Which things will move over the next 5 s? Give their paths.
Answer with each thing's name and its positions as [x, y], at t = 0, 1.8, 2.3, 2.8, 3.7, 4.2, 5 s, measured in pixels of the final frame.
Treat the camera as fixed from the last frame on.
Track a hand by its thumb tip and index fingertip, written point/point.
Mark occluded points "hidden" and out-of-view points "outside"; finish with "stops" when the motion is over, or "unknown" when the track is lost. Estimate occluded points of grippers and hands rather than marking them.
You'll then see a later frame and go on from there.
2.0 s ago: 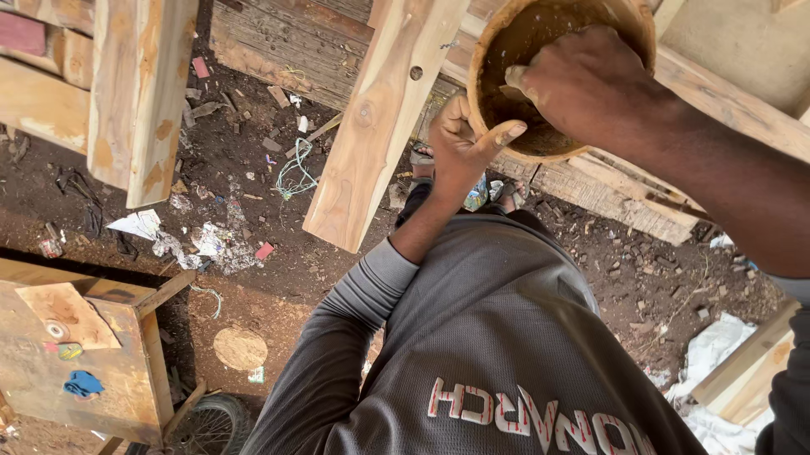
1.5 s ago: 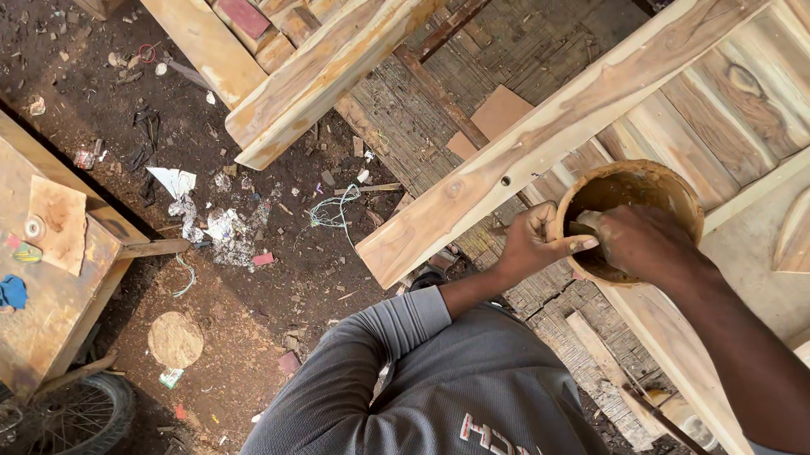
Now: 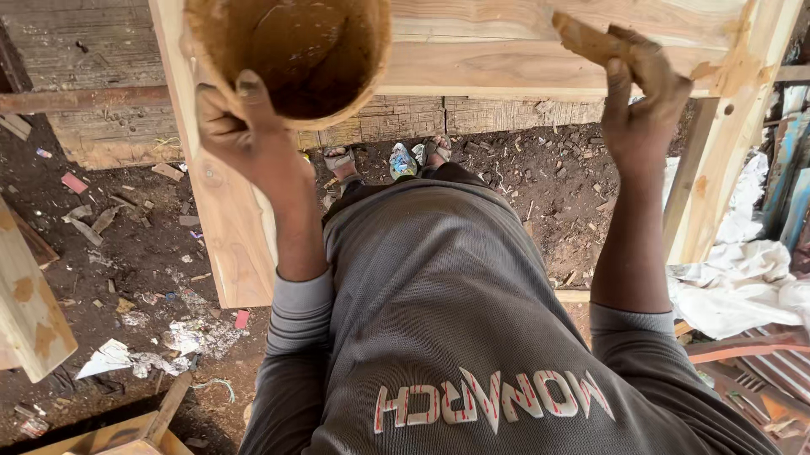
round tub of brown wood filler: [289, 38] [204, 44] [202, 35] [206, 37] [200, 56] [203, 53] [208, 77]
flat filler-coated scraper: [586, 38] hidden [577, 73] [541, 72] [476, 70] [469, 68] [454, 63]
left hand: [244, 76]/[249, 121] [172, 110]/[184, 154] [169, 116]/[182, 153] [166, 116]/[178, 156] [170, 117]/[184, 155] stops
right hand: [618, 51]/[611, 51] [640, 70]/[644, 58] [605, 83]/[585, 67] [600, 66]/[595, 73] [511, 84]/[482, 69] unknown

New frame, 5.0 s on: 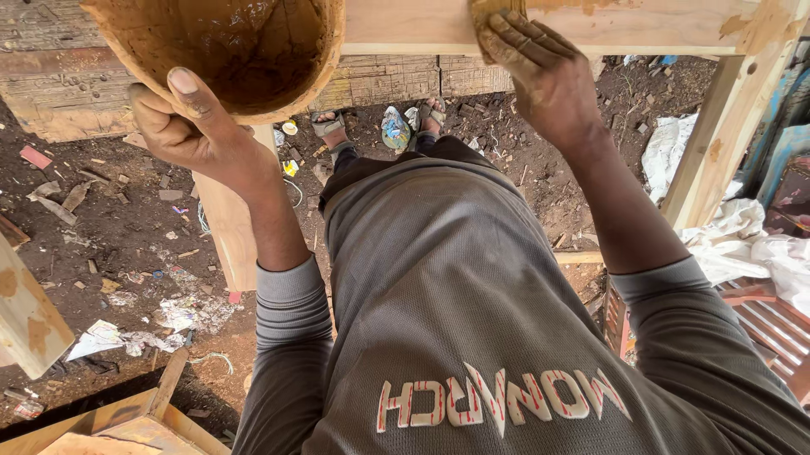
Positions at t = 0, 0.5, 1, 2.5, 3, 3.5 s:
round tub of brown wood filler: [215, 35] [219, 33] [130, 76] [142, 108] [142, 104] [153, 123]
flat filler-coated scraper: [491, 18] hidden hidden hidden outside hidden
left hand: [176, 80]/[192, 128] [174, 82]/[193, 130] [73, 139]/[103, 188] [80, 165]/[117, 197] [77, 165]/[117, 194] [74, 169]/[113, 199]
right hand: [524, 41]/[495, 34] [500, 16]/[500, 5] unknown

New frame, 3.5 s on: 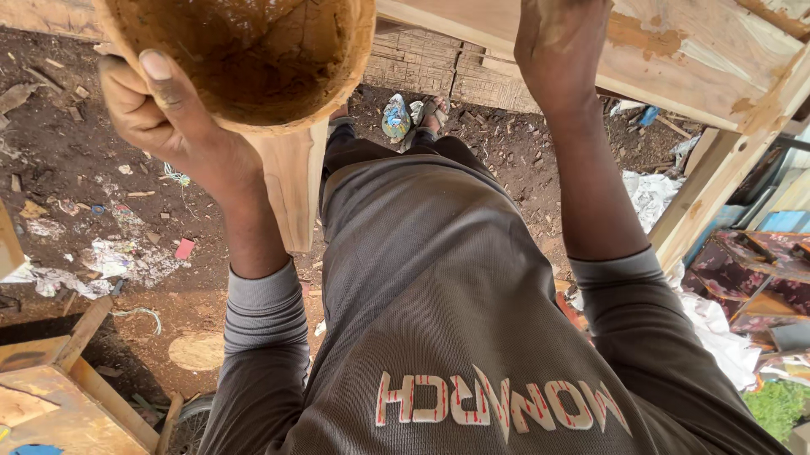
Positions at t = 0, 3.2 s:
round tub of brown wood filler: [238, 40] [263, 50]

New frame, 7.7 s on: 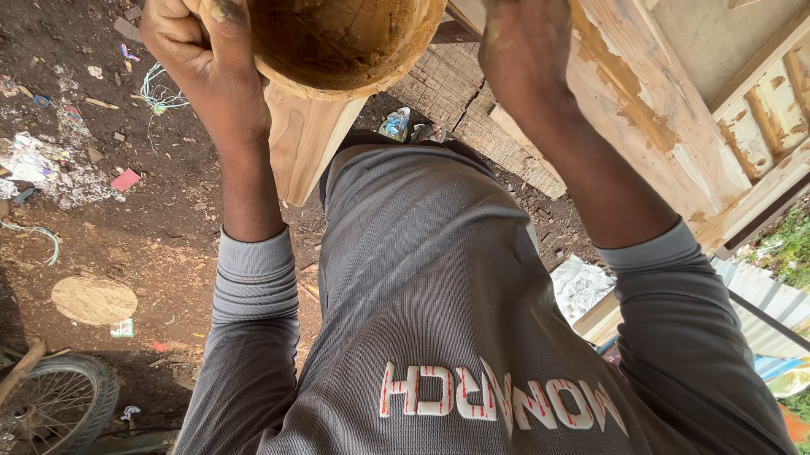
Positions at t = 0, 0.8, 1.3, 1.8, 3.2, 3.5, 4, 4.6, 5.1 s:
round tub of brown wood filler: [339, 28] [339, 25] [340, 6] outside [348, 2] outside outside outside outside
flat filler-coated scraper: hidden hidden outside outside [588, 33] outside outside outside outside
left hand: [219, 4]/[217, 31] [226, 4]/[220, 36] outside/[231, 32] outside/[230, 39] [249, 8]/[264, 36] [258, 4]/[264, 52] stops

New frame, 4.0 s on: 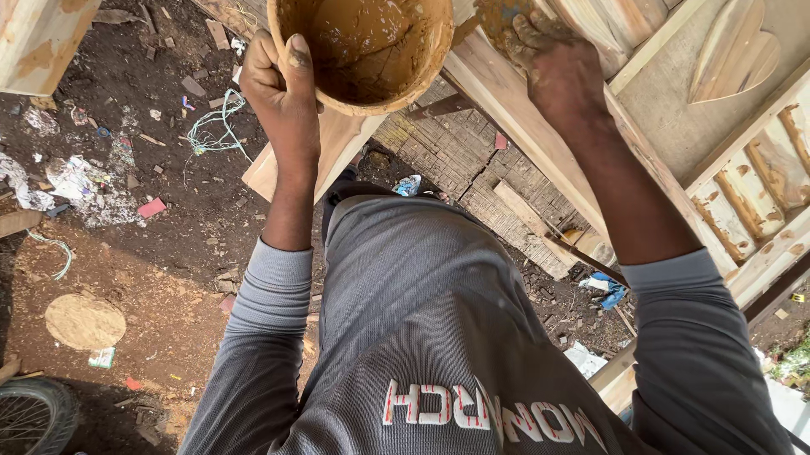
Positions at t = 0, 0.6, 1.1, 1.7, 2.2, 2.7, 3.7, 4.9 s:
round tub of brown wood filler: [362, 35] [359, 40] [364, 44] [367, 52] [364, 48] [359, 14] [362, 28] [361, 39]
flat filler-coated scraper: [504, 23] [500, 8] [501, 2] [493, 14] [486, 23] [485, 4] [540, 7] hidden
right hand: [530, 58]/[514, 55] [518, 27]/[500, 15] [515, 45]/[496, 29] [507, 24]/[489, 10] [498, 63]/[472, 50] [493, 16]/[496, 1] [553, 29]/[551, 10] [496, 23]/[507, 5]

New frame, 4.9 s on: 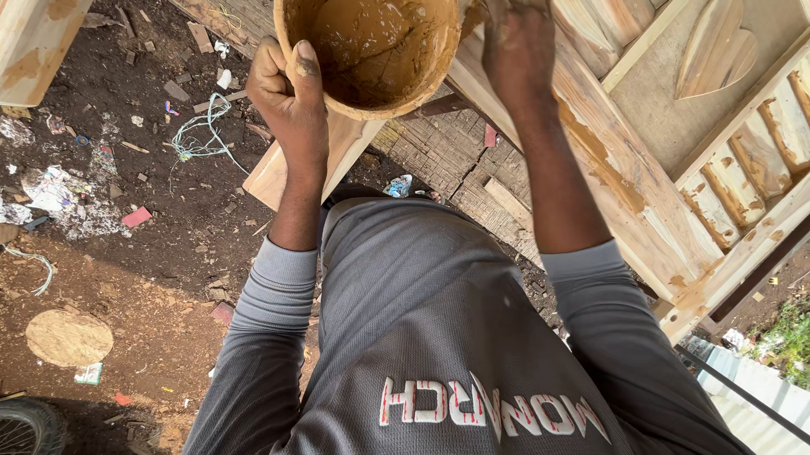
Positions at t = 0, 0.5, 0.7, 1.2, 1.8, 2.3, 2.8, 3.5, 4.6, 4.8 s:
round tub of brown wood filler: [368, 38] [372, 44] [371, 45] [367, 17] [374, 23] [373, 18] [373, 23] [369, 19] [388, 60] [393, 61]
flat filler-coated scraper: hidden [490, 13] [488, 13] outside outside outside outside [355, 19] [364, 43] [390, 33]
left hand: [304, 47]/[296, 86] [306, 49]/[297, 85] [306, 47]/[298, 85] [312, 49]/[306, 86] [312, 46]/[304, 85] [308, 49]/[303, 84] [312, 44]/[303, 84] [314, 42]/[305, 83] [338, 98]/[324, 126] [344, 99]/[327, 129]
right hand: [493, 21]/[504, 4] [521, 28]/[528, 10] [523, 44]/[515, 21] [487, 16]/outside outside outside outside [367, 20]/outside [384, 82]/[366, 78] [396, 100]/[368, 92]

